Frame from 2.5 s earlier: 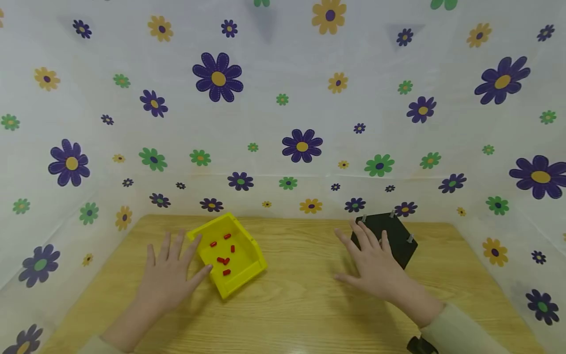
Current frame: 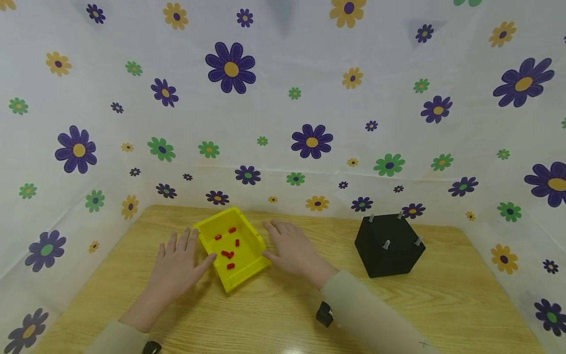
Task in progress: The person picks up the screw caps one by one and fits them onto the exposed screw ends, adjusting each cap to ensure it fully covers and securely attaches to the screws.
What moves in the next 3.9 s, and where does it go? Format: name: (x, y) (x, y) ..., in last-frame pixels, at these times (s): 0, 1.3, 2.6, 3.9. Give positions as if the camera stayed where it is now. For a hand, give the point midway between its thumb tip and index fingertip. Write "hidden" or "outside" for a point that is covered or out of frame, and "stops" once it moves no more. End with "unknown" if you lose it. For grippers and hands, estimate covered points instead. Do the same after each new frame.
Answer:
yellow plastic bin: (232, 250) (236, 250) (245, 257) (252, 262)
left hand: (203, 238) (208, 238) (217, 238) (227, 238)
right hand: (256, 232) (255, 238) (260, 251) (266, 262)

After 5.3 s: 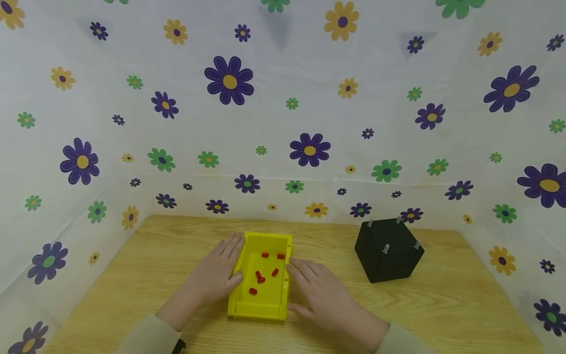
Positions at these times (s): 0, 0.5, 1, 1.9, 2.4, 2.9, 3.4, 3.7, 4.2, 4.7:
left hand: (238, 249) (241, 249) (246, 252) (268, 251) (278, 252) (291, 251) (299, 249) (305, 248) (313, 246) (320, 244)
right hand: (277, 278) (282, 279) (293, 280) (319, 275) (332, 270) (345, 266) (359, 262) (367, 261) (379, 259) (391, 257)

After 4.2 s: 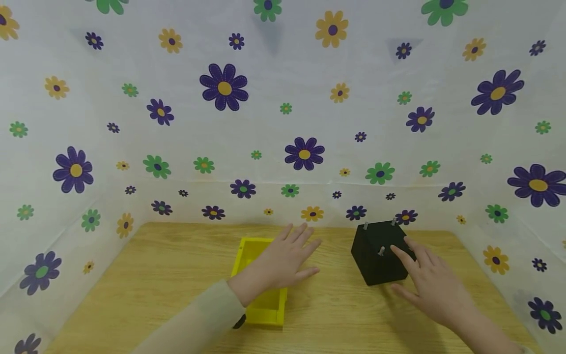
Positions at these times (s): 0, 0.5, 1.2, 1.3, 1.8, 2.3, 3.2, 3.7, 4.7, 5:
left hand: (309, 249) (316, 247) (331, 241) (332, 239) (335, 236) (340, 230) (350, 229) (353, 232) (347, 238) (344, 241)
right hand: (375, 261) (386, 258) (397, 253) (398, 254) (399, 253) (399, 250) (397, 248) (394, 248) (388, 250) (385, 249)

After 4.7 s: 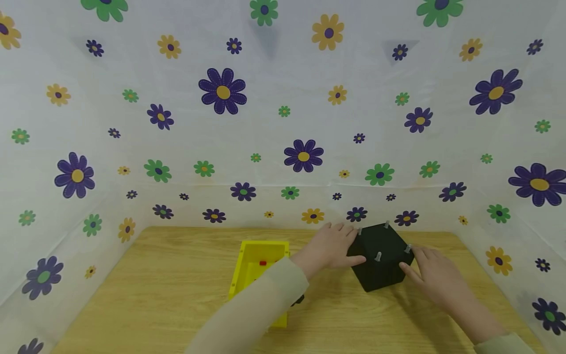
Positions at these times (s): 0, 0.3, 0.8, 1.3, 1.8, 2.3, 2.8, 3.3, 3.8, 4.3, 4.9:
black box with four screws: (380, 257) (378, 258) (373, 259) (368, 260) (364, 262) (359, 265) (355, 267) (349, 270) (347, 272) (344, 273) (341, 275)
left hand: (347, 240) (344, 242) (339, 249) (335, 255) (330, 261) unknown
right hand: (389, 252) (386, 250) (382, 247) (381, 245) (376, 244) (370, 244) (364, 246) (359, 246) (355, 246) (352, 247) (348, 248)

